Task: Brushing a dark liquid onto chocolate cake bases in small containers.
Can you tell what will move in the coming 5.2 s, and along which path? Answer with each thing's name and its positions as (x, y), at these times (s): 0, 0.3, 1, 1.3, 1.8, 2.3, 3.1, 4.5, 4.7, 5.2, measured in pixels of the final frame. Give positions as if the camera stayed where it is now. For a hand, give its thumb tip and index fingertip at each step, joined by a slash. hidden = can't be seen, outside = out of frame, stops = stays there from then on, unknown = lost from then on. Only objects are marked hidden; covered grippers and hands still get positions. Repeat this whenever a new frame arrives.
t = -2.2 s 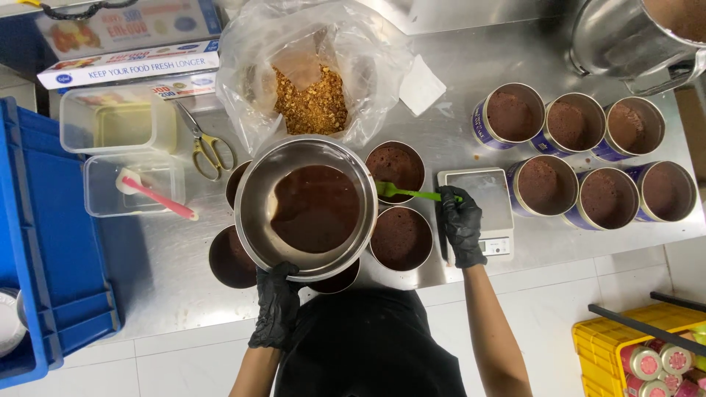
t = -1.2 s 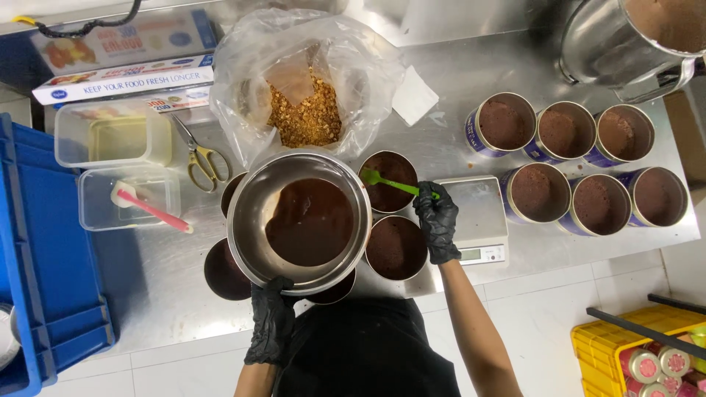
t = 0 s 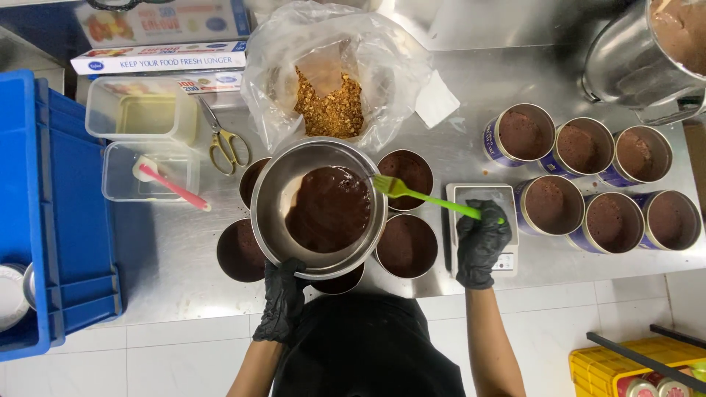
stainless steel mixing bowl: (319, 208) (321, 207) (438, 120) (475, 89) (470, 94) (470, 94) (470, 94) (470, 94) (468, 105) (467, 108)
green silicone pastry brush: (438, 202) (416, 197) (447, 213) (418, 198) (420, 198) (451, 177) (450, 181) (429, 207) (430, 219) (495, 197)
left hand: (296, 264)/(287, 251) (294, 263)/(288, 249) (364, 181)/(362, 167) (417, 122)/(418, 124) (415, 130)/(403, 120) (242, 361)/(267, 345) (201, 297)/(212, 283) (418, 144)/(419, 144) (438, 136)/(435, 135) (421, 144)/(420, 137)
right hand: (491, 205)/(480, 207) (447, 201)/(442, 197) (438, 209)/(443, 197) (430, 216)/(433, 204) (433, 214)/(434, 203) (476, 188)/(472, 184) (495, 184)/(485, 183) (436, 216)/(440, 212) (436, 218)/(439, 217) (522, 217)/(519, 210)

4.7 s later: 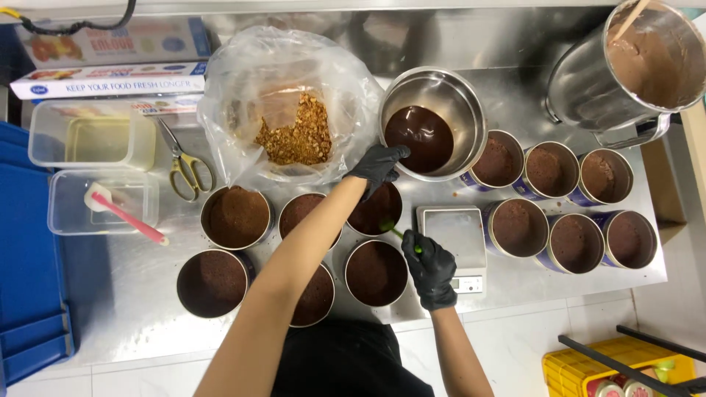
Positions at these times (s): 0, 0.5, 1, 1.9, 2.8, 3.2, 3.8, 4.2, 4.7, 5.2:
stainless steel mixing bowl: (432, 124) (432, 125) (416, 150) (198, 246) (208, 243) (269, 227) (250, 220) (229, 230) (216, 233) (236, 234)
green silicone pastry brush: (400, 235) (462, 213) (473, 203) (379, 210) (421, 222) (365, 231) (413, 216) (405, 196) (400, 194) (408, 207)
left hand: (408, 149)/(405, 148) (393, 156)/(391, 149) (368, 192)/(362, 164) (209, 309)/(201, 292) (228, 296)/(217, 277) (272, 283)/(262, 268) (260, 282)/(249, 272) (246, 294)/(235, 284) (238, 295)/(225, 281) (251, 292)/(236, 275)
right hand: (407, 234)/(410, 233) (489, 233)/(485, 225) (520, 219)/(508, 212) (389, 225)/(394, 216) (449, 231)/(449, 224) (394, 236)/(392, 224) (439, 204)/(434, 199) (423, 188)/(424, 184) (408, 187)/(409, 182) (418, 218)/(421, 206)

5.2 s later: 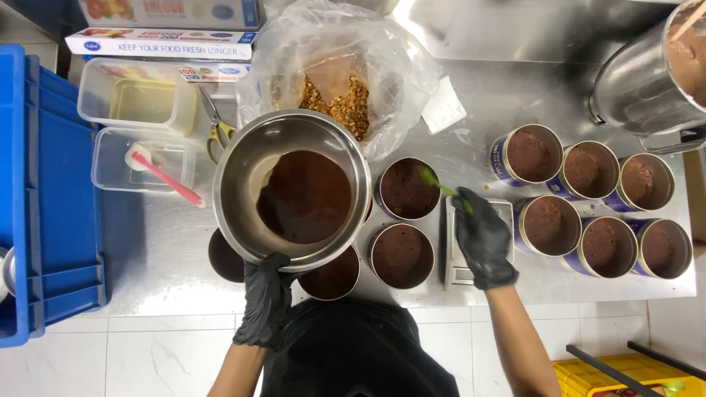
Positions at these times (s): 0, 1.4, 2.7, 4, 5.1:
stainless steel mixing bowl: (292, 190) (281, 186) (326, 189) (298, 190) (313, 196)
green silicone pastry brush: (447, 191) (411, 205) (399, 211) (430, 193) (426, 208)
left hand: (282, 259)/(269, 242) (277, 257)/(268, 245) (307, 256)/(298, 241) (286, 258)/(279, 248) (298, 261)/(289, 246)
right hand: (456, 202)/(460, 191) (434, 206)/(433, 204) (428, 215)/(424, 207) (444, 219)/(435, 201) (466, 217)/(460, 212)

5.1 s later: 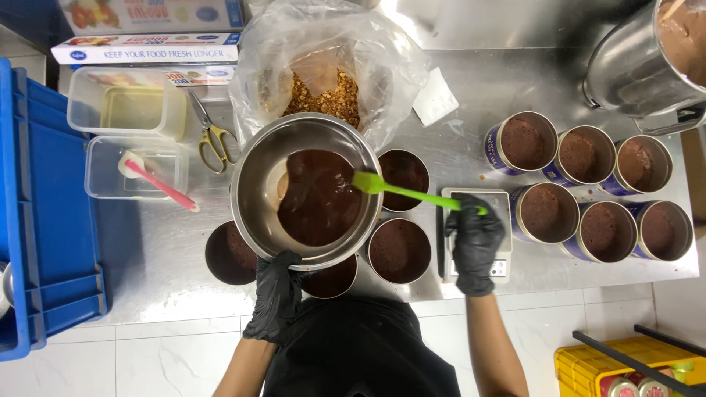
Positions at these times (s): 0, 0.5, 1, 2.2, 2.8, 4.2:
stainless steel mixing bowl: (307, 191) (290, 198) (270, 204) (242, 205) (225, 212) (233, 202)
green silicone pastry brush: (420, 196) (425, 187) (418, 180) (381, 204) (367, 201) (372, 206)
left hand: (294, 257)/(285, 242) (281, 262)/(271, 249) (263, 273)/(257, 263) (241, 273)/(228, 253) (225, 283)/(218, 278) (231, 269)/(222, 253)
right hand: (460, 203)/(454, 198) (450, 196)/(444, 191) (434, 195)/(434, 185) (428, 213)/(417, 204) (371, 209)/(371, 201) (398, 208)/(388, 206)

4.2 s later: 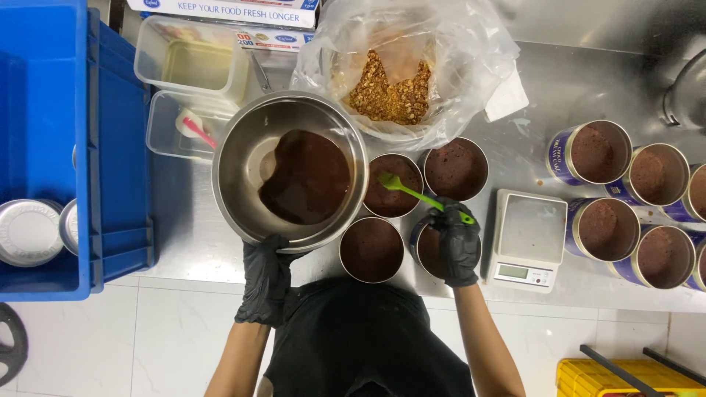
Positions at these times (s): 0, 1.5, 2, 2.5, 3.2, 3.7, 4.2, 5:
stainless steel mixing bowl: (290, 172) (301, 178) (271, 174) (276, 178) (279, 176) (277, 171) (297, 177) (287, 176)
green silicone pastry brush: (426, 200) (409, 202) (401, 208) (425, 209) (412, 186) (410, 179) (433, 206) (425, 205)
left hand: (280, 239)/(272, 221) (287, 246)/(277, 226) (265, 241)/(259, 231) (265, 245)/(257, 230) (270, 243)/(264, 234) (269, 241)/(262, 225) (282, 243)/(273, 227) (278, 243)/(268, 224)
right hand: (453, 206)/(442, 202) (435, 205)/(425, 201) (421, 212)/(413, 208) (440, 211)/(437, 204) (429, 193)/(425, 187) (425, 189)/(421, 184) (470, 222)/(464, 211) (442, 214)/(440, 207)

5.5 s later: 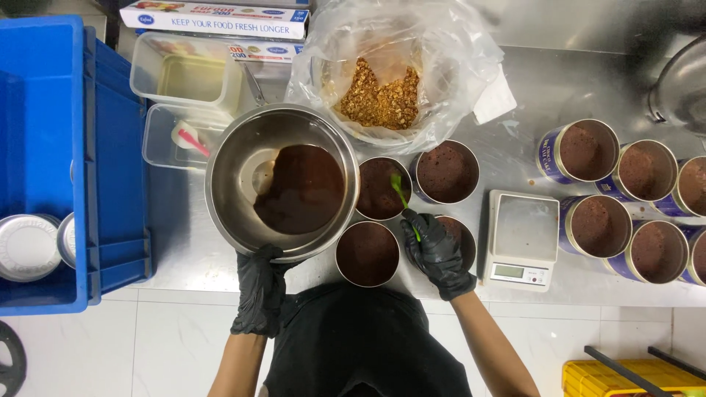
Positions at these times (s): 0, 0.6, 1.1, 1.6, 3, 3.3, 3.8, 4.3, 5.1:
stainless steel mixing bowl: (282, 183) (301, 184) (314, 185) (295, 187) (305, 190) (293, 186) (276, 185) (272, 188) (283, 188)
green silicone pastry brush: (405, 205) (427, 217) (436, 205) (410, 216) (377, 218) (428, 204) (401, 202) (391, 189) (428, 199)
left hand: (272, 248)/(262, 228) (285, 247)/(278, 229) (300, 249)/(278, 220) (283, 252)/(273, 232) (291, 252)/(279, 228) (282, 250)/(273, 233) (270, 252)/(262, 235) (269, 257)/(258, 235) (274, 253)/(265, 235)
right hand: (409, 232)/(408, 214) (451, 232)/(449, 222) (468, 213)/(458, 209) (414, 220)/(414, 217) (396, 227)/(389, 219) (464, 215)/(451, 209) (419, 214)/(417, 206) (404, 200)/(402, 193) (450, 196)/(443, 196)

